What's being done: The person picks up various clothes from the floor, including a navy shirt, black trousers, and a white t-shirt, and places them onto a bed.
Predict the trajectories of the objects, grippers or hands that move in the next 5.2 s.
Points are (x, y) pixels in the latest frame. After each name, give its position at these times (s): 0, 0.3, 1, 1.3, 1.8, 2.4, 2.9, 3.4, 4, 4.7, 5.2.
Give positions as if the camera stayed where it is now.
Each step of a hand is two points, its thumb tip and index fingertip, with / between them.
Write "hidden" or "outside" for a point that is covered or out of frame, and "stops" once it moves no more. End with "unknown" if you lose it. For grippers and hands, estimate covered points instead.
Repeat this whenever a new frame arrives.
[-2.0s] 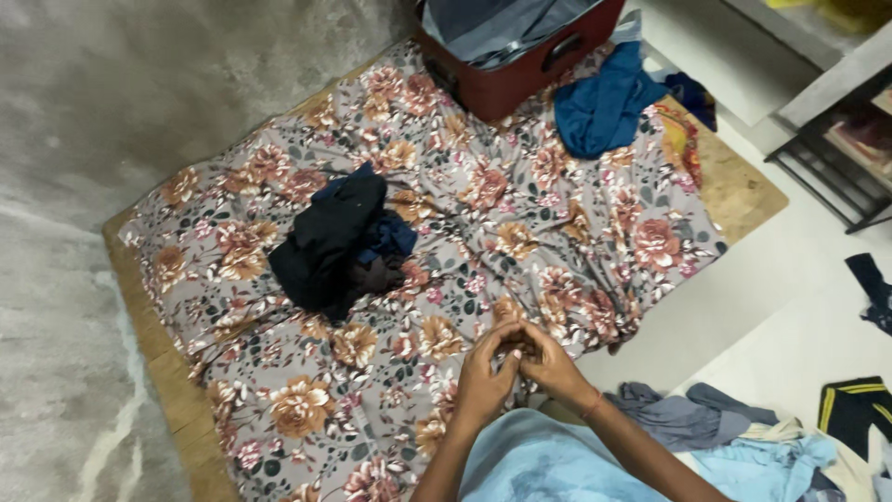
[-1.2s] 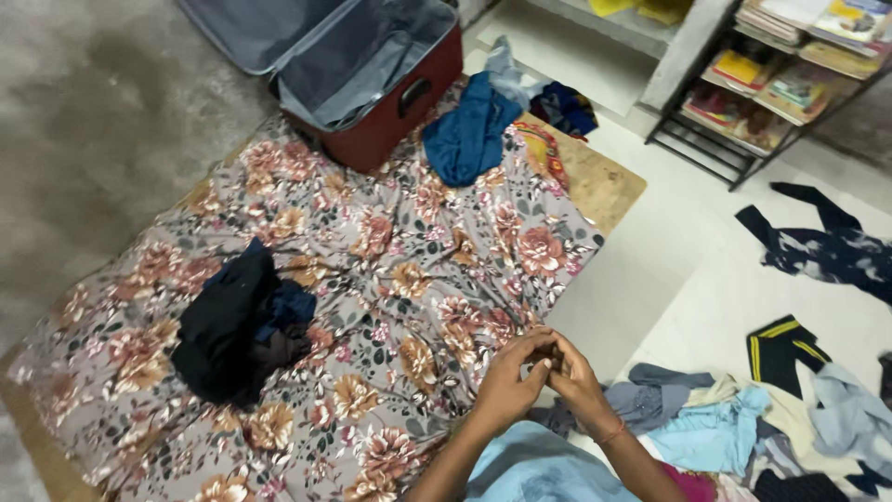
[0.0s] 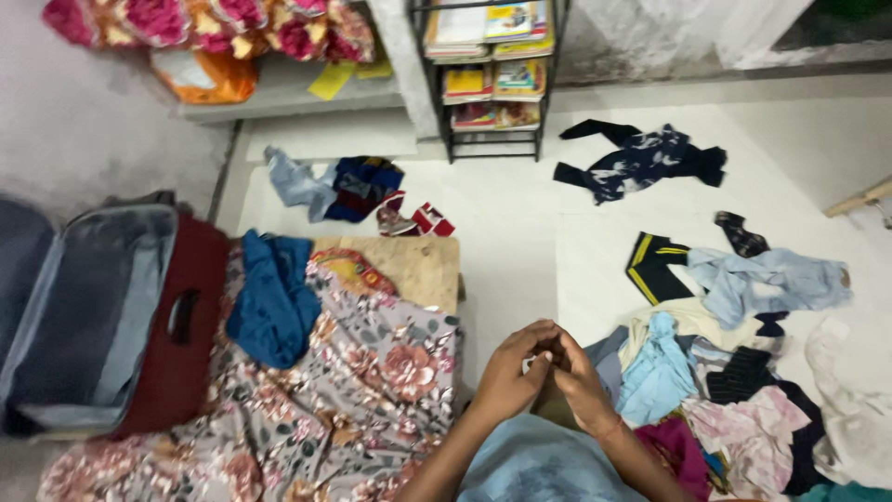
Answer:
left hand: (544, 355)/(552, 328) (620, 298)/(630, 273) (647, 139)/(657, 125) (662, 94)/(674, 85) (791, 17)/(802, 6) outside outside outside outside outside outside
right hand: (545, 359)/(538, 326) (611, 309)/(606, 275) (635, 166)/(637, 146) (651, 134)/(649, 117) (771, 59)/(765, 42) (818, 12)/(808, 1) outside outside outside outside (799, 7)/(777, 6)

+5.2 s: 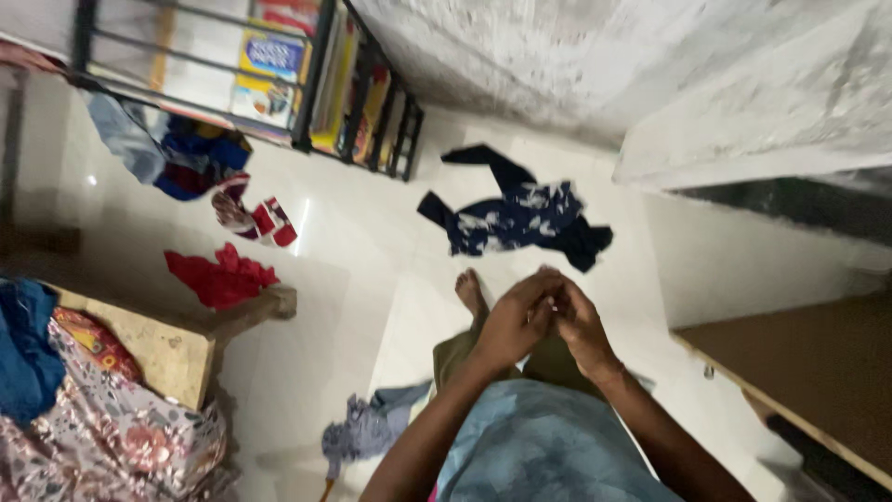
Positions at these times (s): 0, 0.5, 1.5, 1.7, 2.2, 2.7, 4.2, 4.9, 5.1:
navy shirt with white print: (516, 220) (516, 220) (516, 220) (516, 220) (515, 215) (518, 221) (525, 283) (487, 331) (483, 329)
left hand: (547, 302)/(559, 278) (544, 261)/(553, 242) (529, 229)/(533, 219) (522, 234)/(521, 225) (509, 236)/(490, 217) (504, 244)/(505, 241) (504, 323)/(501, 326) (448, 381)/(448, 373) (445, 377)/(443, 374)
right hand: (545, 305)/(544, 272) (545, 273)/(541, 246) (535, 249)/(530, 233) (536, 238)/(539, 224) (556, 220)/(574, 195) (547, 237)/(557, 232) (544, 325)/(551, 290) (517, 405)/(500, 312) (499, 374)/(493, 318)

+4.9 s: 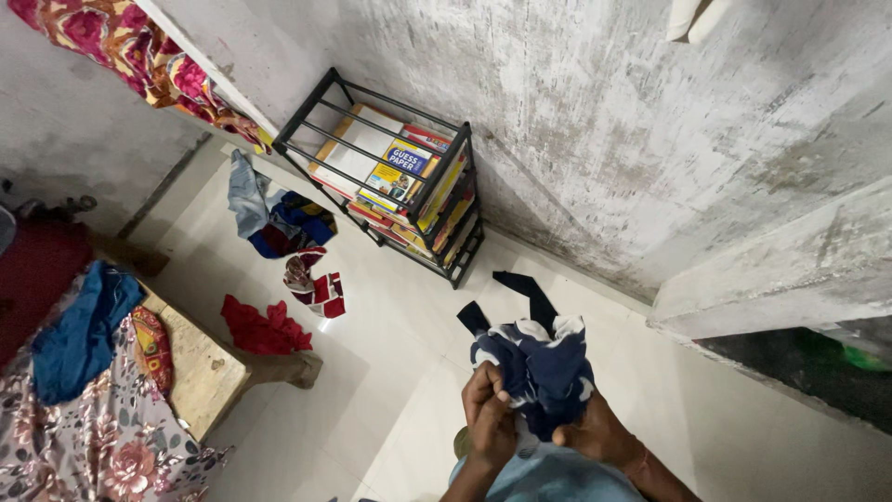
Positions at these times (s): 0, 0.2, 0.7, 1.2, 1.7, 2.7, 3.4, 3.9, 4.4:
navy shirt with white print: (537, 370) (533, 368) (549, 360) (442, 412) (330, 464) (189, 455) (169, 482) outside outside
left hand: (500, 395)/(499, 393) (502, 384)/(498, 386) (507, 414)/(490, 380) (402, 480)/(382, 445) outside outside outside outside outside
right hand: (554, 437)/(548, 362) (537, 419)/(538, 371) (555, 411)/(550, 370) (453, 472)/(433, 434) outside/(305, 483) outside (61, 493)/(57, 491) outside outside

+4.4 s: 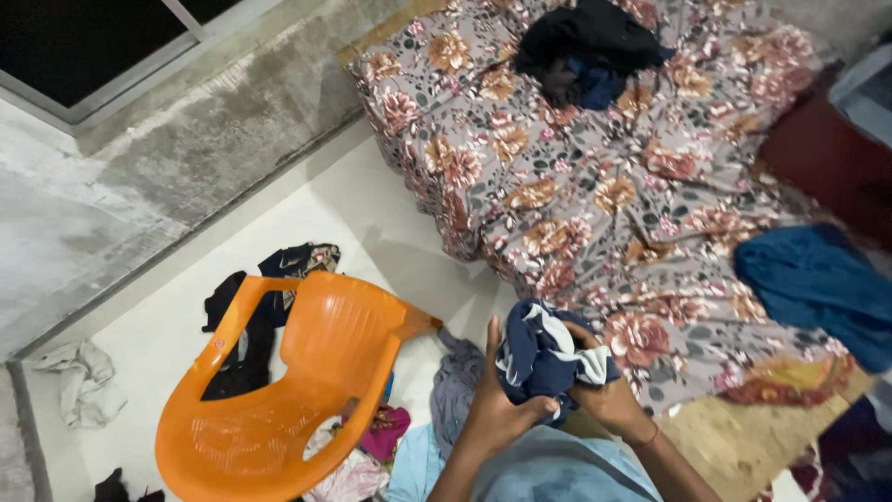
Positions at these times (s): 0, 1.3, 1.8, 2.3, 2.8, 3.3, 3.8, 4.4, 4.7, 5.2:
navy shirt with white print: (549, 356) (495, 212) (496, 215) (564, 81) (555, 77) stops
left hand: (557, 404)/(490, 320) (434, 99)/(430, 72) (459, 99)/(461, 91) outside outside (463, 5)/(492, 12) (459, 74)/(490, 80) (446, 174)/(474, 197) (422, 224)/(461, 251) (510, 295)/(519, 327)
right hand: (561, 384)/(560, 327) (467, 127)/(472, 117) (490, 126)/(488, 127) outside (466, 10)/(500, 11) (461, 30)/(499, 31) (465, 108)/(502, 117) (460, 215)/(493, 235) (453, 254)/(480, 279) (520, 313)/(551, 355)

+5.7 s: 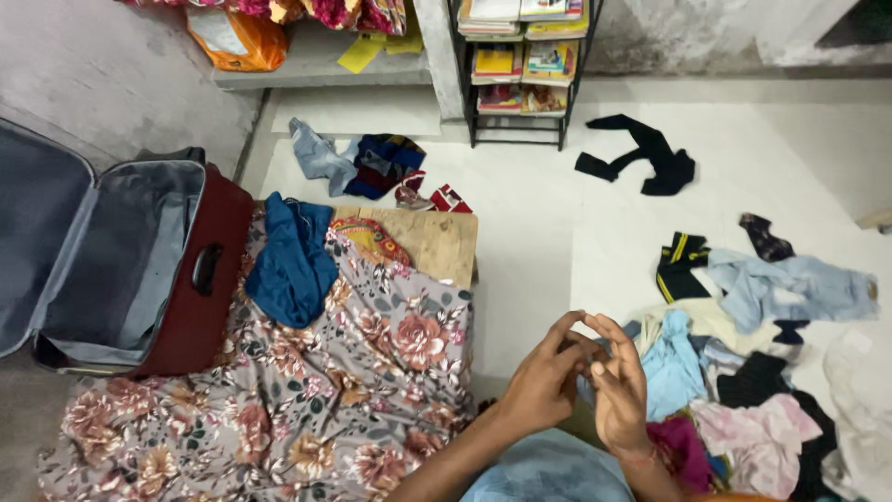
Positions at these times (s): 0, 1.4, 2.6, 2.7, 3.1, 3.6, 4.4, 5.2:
left hand: (568, 381)/(596, 355) (744, 33)/(759, 4) outside outside outside outside (708, 83)/(709, 72) (654, 166)/(650, 154)
right hand: (597, 358)/(599, 312) outside outside outside outside outside (715, 91)/(709, 93) (672, 178)/(691, 163)

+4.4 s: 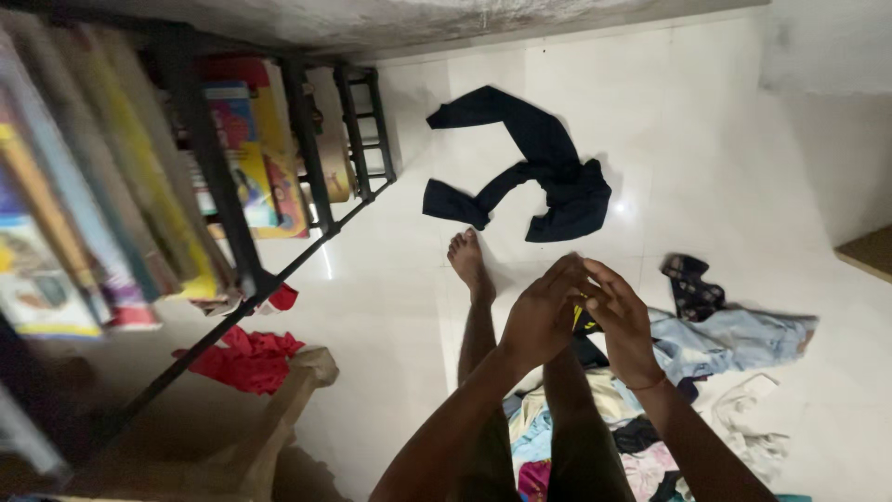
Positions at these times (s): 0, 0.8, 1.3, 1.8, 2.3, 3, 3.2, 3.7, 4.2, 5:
black trousers: (557, 170) (557, 170) (551, 161) (556, 198) (601, 254) (629, 457) outside outside outside outside
left hand: (571, 301)/(581, 265) (539, 212)/(534, 183) (561, 196)/(530, 160) (565, 219)/(551, 206) (587, 306)/(590, 275) (589, 444)/(597, 378) (619, 490)/(607, 413) outside/(499, 469) outside outside
right hand: (589, 301)/(589, 265) (569, 222)/(603, 192) (555, 211)/(570, 186) (540, 251)/(550, 229) (577, 306)/(621, 250) (623, 458)/(632, 383) (603, 477)/(600, 387) outside/(494, 457) outside outside

